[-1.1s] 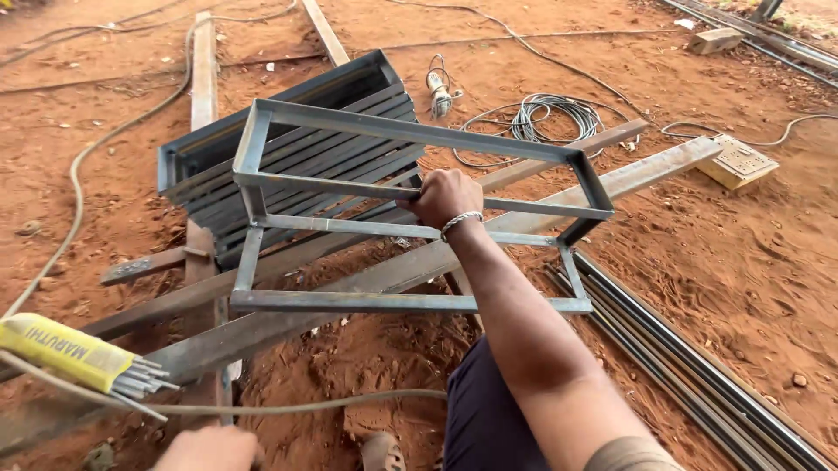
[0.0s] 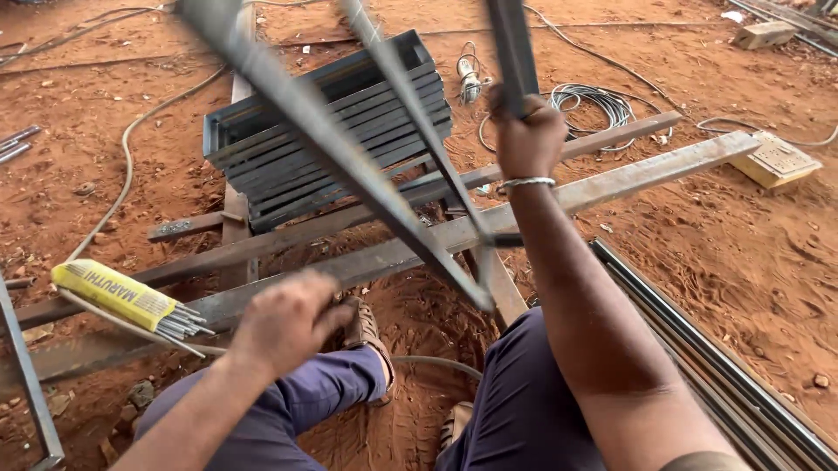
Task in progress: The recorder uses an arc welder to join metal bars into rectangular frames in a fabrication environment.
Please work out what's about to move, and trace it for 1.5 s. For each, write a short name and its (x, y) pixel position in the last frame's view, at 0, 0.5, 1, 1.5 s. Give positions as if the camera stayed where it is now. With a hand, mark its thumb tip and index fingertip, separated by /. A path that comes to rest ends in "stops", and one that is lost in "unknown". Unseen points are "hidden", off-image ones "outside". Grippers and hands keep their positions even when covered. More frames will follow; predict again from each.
welded rectangular metal box frame: (406, 111) (482, 199) (399, 248) (384, 265)
left hand: (350, 315)/(328, 293) (471, 282)/(451, 267) (417, 250)/(397, 256) (405, 276)/(390, 281)
right hand: (492, 89)/(499, 106) (499, 175)/(472, 180) (433, 230)/(418, 247) (415, 254)/(420, 281)

